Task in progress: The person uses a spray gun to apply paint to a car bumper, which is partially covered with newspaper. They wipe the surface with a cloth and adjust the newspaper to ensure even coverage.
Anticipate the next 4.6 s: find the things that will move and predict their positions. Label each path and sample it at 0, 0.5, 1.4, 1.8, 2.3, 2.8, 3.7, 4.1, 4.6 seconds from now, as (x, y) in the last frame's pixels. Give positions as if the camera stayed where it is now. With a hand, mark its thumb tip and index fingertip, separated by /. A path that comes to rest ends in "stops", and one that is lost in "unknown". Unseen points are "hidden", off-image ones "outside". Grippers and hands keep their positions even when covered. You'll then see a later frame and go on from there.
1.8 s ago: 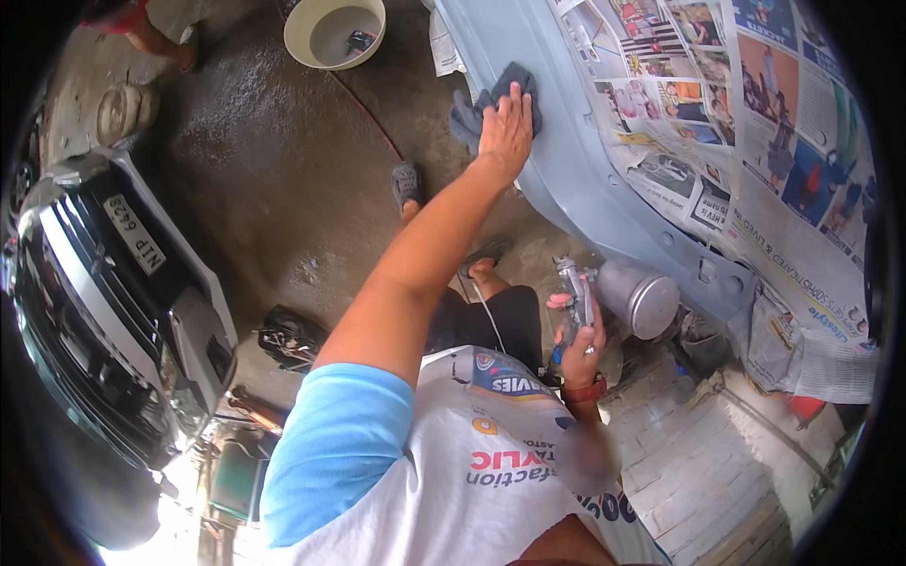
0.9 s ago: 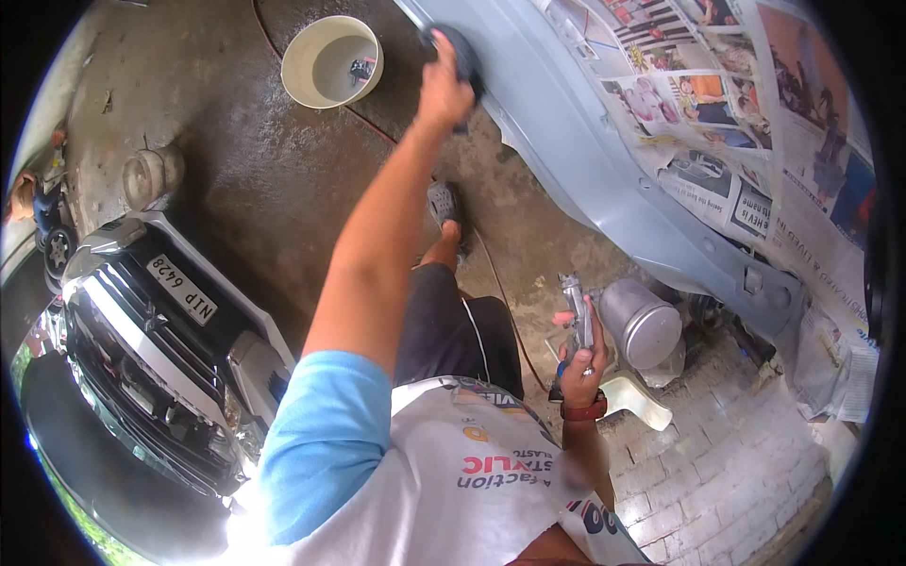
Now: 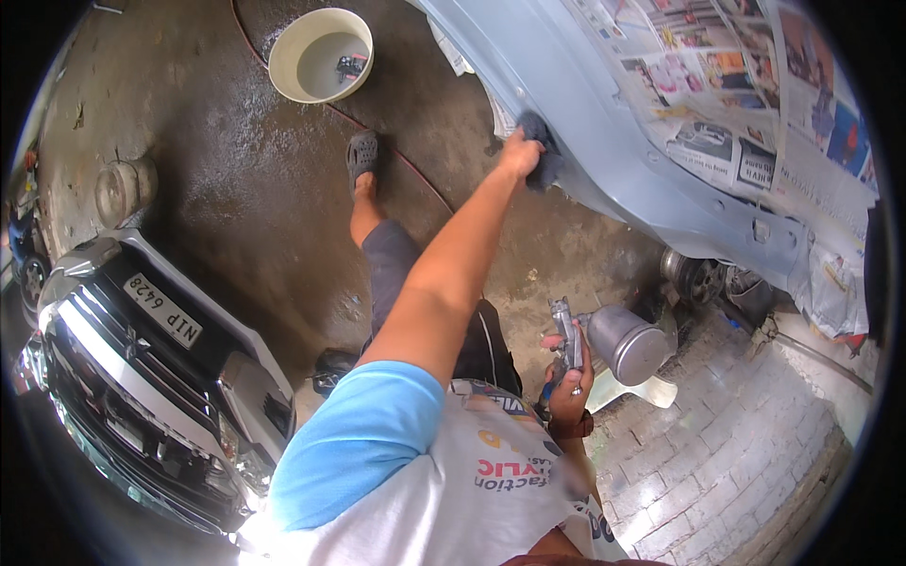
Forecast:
metal spray gun with paint cup: (592, 338) (513, 204) (483, 158) (502, 136) (561, 208) (650, 287) (635, 310) (626, 259) (561, 156)
dark grey wiping cloth: (537, 146) outside outside outside (223, 224) (201, 289) (189, 297) (196, 294) (186, 293)
red air hose: (418, 173) (376, 92) (389, 50) (356, 31) (383, 108) (446, 244) (431, 276) (377, 223) (273, 150)
left hand: (538, 145)/(534, 132) outside outside outside (225, 231)/(222, 218) (208, 299)/(205, 278) (195, 313)/(189, 290) (197, 310)/(192, 290) (190, 308)/(189, 293)
right hand: (577, 369)/(577, 321) (490, 234)/(494, 202) (443, 176)/(469, 160) (479, 160)/(483, 133) (544, 231)/(551, 185) (638, 292)/(634, 261) (622, 317)/(619, 279) (609, 264)/(605, 231) (540, 152)/(527, 131)

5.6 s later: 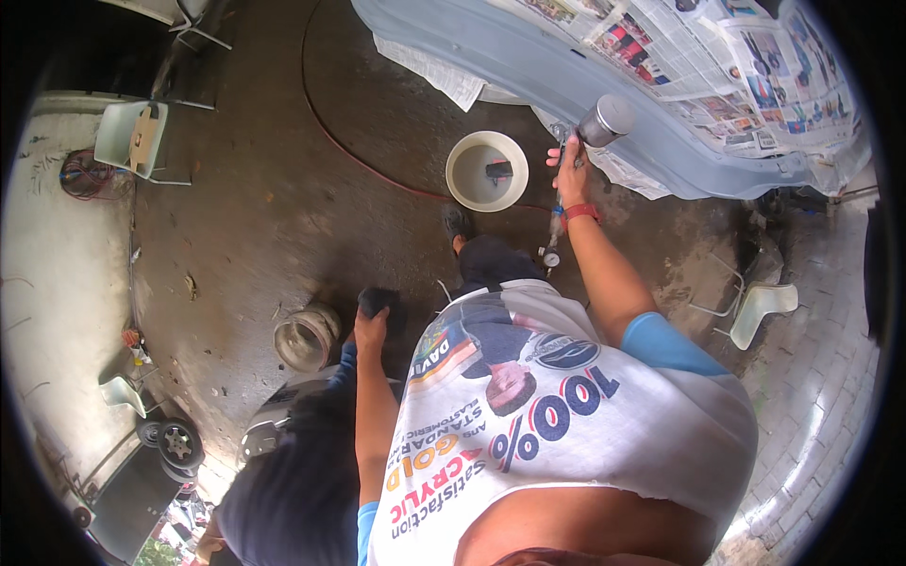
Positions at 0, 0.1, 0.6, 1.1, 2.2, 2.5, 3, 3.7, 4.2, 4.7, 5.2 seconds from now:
metal spray gun with paint cup: (585, 132) (574, 126) (522, 90) (437, 62) (412, 18) (402, 6) (376, 22) (400, 64) (458, 68) (392, 8) outside
dark grey wiping cloth: (374, 301) (359, 315) (344, 355) (247, 309) (193, 212) (192, 160) (186, 79) (201, 95) (196, 111) (199, 115) (201, 121)
red air hose: (411, 188) (405, 181) (371, 156) (299, 139) (261, 65) (271, 62) (263, 70) (267, 44) (271, 43) (264, 26) outside
left hand: (386, 307)/(369, 298) (372, 319)/(357, 311) (354, 355)/(345, 355) (248, 303)/(247, 303) (199, 213)/(198, 211) (190, 163)/(191, 160) (190, 75)/(193, 72) (205, 102)/(208, 95) (202, 116)/(205, 109) (197, 125)/(199, 119) (199, 133)/(201, 127)
right hand: (569, 135)/(568, 132) (560, 129)/(559, 126) (502, 95)/(511, 95) (413, 66)/(433, 65) (387, 15)/(408, 23) (373, 6)/(386, 16) (345, 16)/(373, 26) (378, 54)/(398, 61) (436, 51)/(459, 66) (369, 4)/(388, 9) outside

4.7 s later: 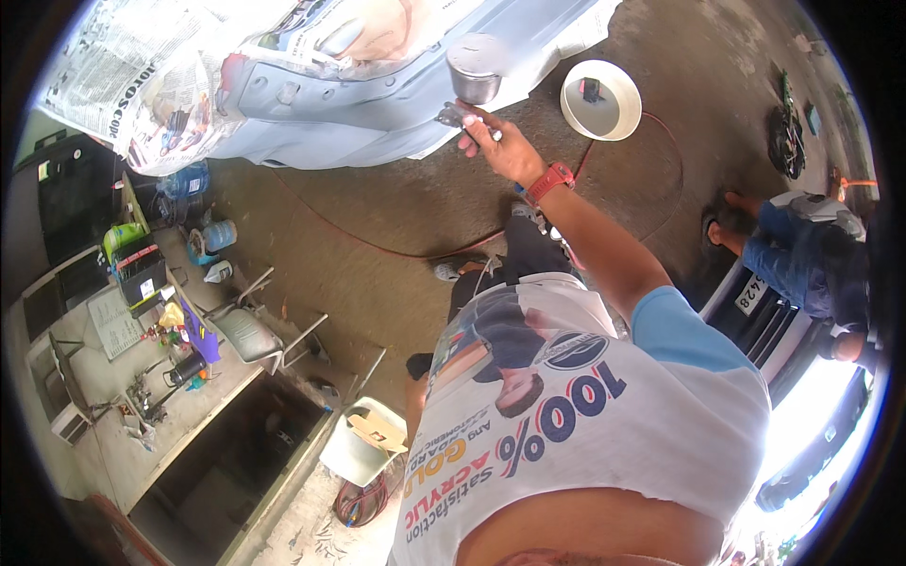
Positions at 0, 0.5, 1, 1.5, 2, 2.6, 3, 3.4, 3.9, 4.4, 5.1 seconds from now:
metal spray gun with paint cup: (470, 99) (357, 92) (344, 75) (366, 87) (385, 98) (405, 106) (462, 88) (460, 116) (484, 145) (429, 187) (288, 188)
dark grey wiping cloth: (419, 365) (426, 364) (434, 362) (439, 365) (435, 360) (440, 362) (447, 363) (448, 363) (441, 374) (417, 379) (341, 364)
red air hose: (411, 255) (390, 265) (374, 276) (376, 275) (377, 274) (381, 278) (392, 275) (389, 276) (391, 272) (376, 291) (325, 310)
left hand: (432, 370)/(421, 366) (441, 370)/(430, 366) (447, 368)/(437, 365) (453, 366)/(444, 362) (448, 365)/(438, 360) (451, 365)/(438, 360) (457, 366)/(445, 361) (458, 367)/(448, 361) (452, 378)/(442, 372) (422, 383)/(416, 377) (336, 354)/(331, 353)
right hand: (462, 118)/(456, 107) (353, 121)/(344, 106) (328, 99)/(325, 85) unknown

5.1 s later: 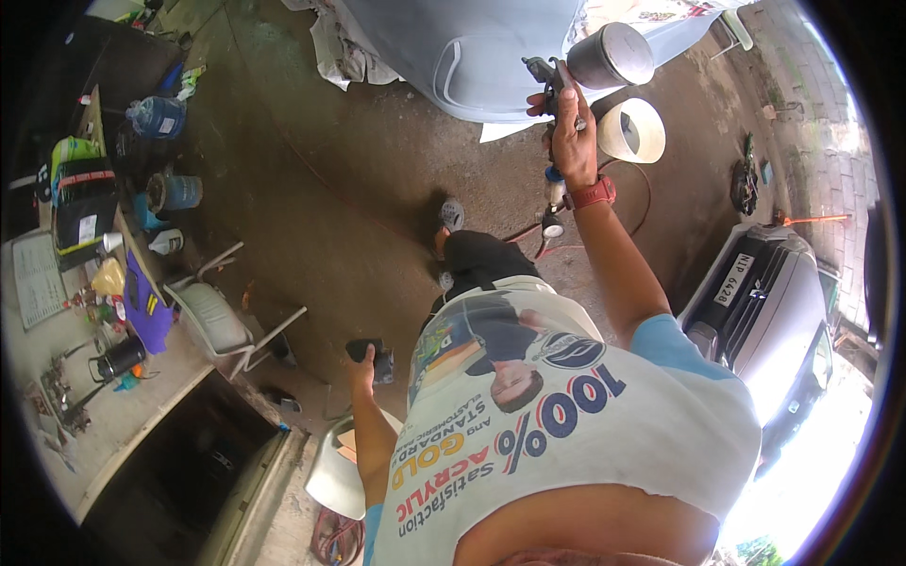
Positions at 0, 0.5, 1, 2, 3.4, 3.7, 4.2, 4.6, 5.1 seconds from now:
metal spray gun with paint cup: (569, 75) (504, 57) (497, 118) (602, 184) (602, 184) (597, 188) (623, 211) (572, 150) (432, 57)
dark grey wiping cloth: (371, 357) (319, 206) (385, 61) (517, 17) (497, 20) (487, 17) (537, 30) (453, 44) (381, 14)
red air hose: (521, 233) (370, 174) (412, 139) (592, 122) (521, 148) (525, 147) (605, 118) (479, 131) (372, 76)
left hand: (369, 341)/(353, 343) (331, 191)/(322, 199) (375, 43)/(378, 45) (575, 35)/(519, 0) (538, 39)/(491, 2) (533, 30)/outside (577, 45)/(521, 15) (444, 24)/(419, 18) (395, 20)/(375, 4)
right hand: (565, 85)/(557, 68) (495, 76)/(495, 59) (479, 128)/(503, 117) (594, 202)/(598, 175) (600, 207)/(597, 179) (596, 209)/(593, 181) (620, 232)/(619, 199) (567, 167)/(570, 146) (397, 63)/(445, 71)

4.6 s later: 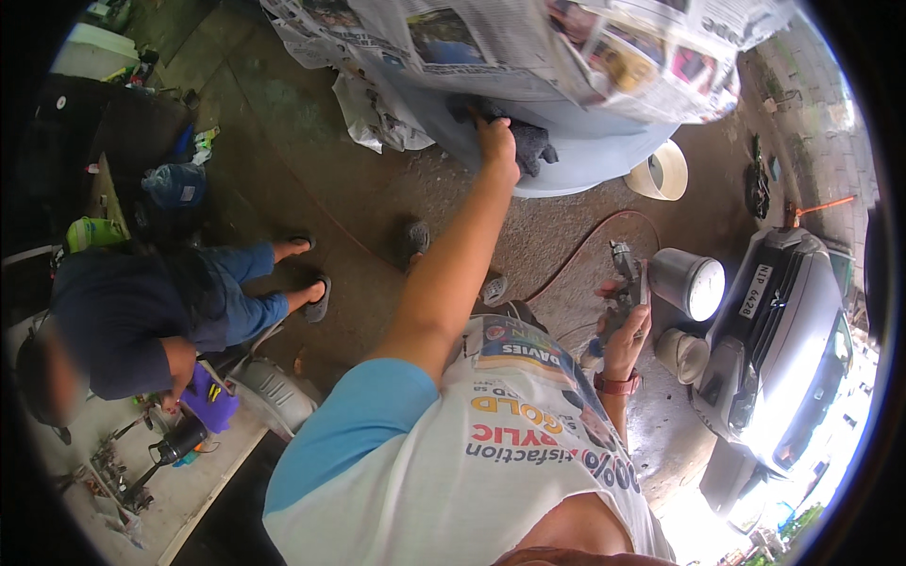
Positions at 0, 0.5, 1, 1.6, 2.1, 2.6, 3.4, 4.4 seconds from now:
metal spray gun with paint cup: (647, 277) (544, 214) (501, 178) (492, 172) (489, 178) (508, 205) (574, 290) (559, 237)
dark grey wiping cloth: (515, 139) (427, 96) (399, 86) (419, 96) (494, 167) (474, 154) (534, 193) (312, 332)
red air hose: (569, 259) (472, 214) (437, 179) (431, 168) (417, 182) (441, 174) (504, 236) (585, 297)
left hand: (507, 121)/(474, 106) (445, 104)/(417, 83) (412, 94)/(393, 73) (438, 101)/(410, 86) (493, 149)/(479, 129) (487, 153)/(486, 144) (536, 186)/(518, 168) (317, 294)/(323, 294)
right hand: (649, 305)/(640, 263) (531, 245)/(543, 211) (480, 200)/(507, 179) (470, 188)/(502, 172) (463, 195)/(501, 180) (482, 219)/(519, 208) (563, 310)/(573, 284) (542, 253)/(548, 230)

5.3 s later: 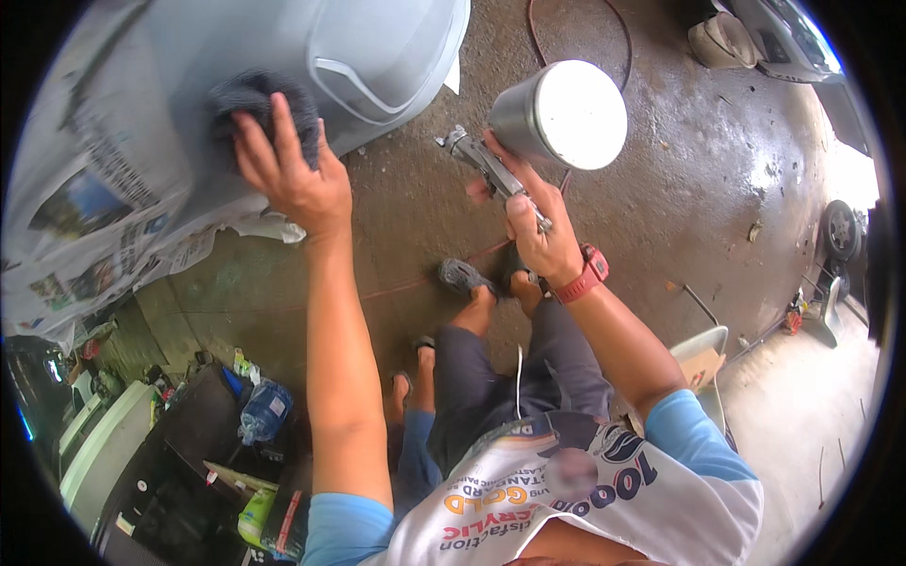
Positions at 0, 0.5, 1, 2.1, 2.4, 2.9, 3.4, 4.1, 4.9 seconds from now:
metal spray gun with paint cup: (507, 153) (485, 128) (493, 121) (513, 119) (491, 125) (521, 116) (503, 121) (466, 149) (467, 150)
dark grey wiping cloth: (266, 116) (351, 126) (386, 109) (420, 91) (383, 145) (443, 81) (421, 95) (314, 171) (321, 169)
red air hose: (538, 42) (545, 153) (555, 155) (562, 155) (571, 152) (566, 154) (542, 151) (519, 161) (517, 163)
left hand: (323, 121)/(279, 95) (373, 136)/(363, 112) (389, 130)/(405, 103) (438, 103)/(439, 77) (381, 155)/(379, 130) (441, 99)/(445, 72) (426, 115)/(429, 93) (313, 173)/(298, 169) (292, 172)/(273, 181)
right hand: (510, 192)/(489, 138) (496, 141)/(472, 115) (503, 136)/(478, 112) (522, 129)/(489, 111) (496, 134)/(473, 116) (537, 116)/(500, 103) (516, 122)/(480, 123) (479, 153)/(448, 151) (482, 151)/(450, 149)

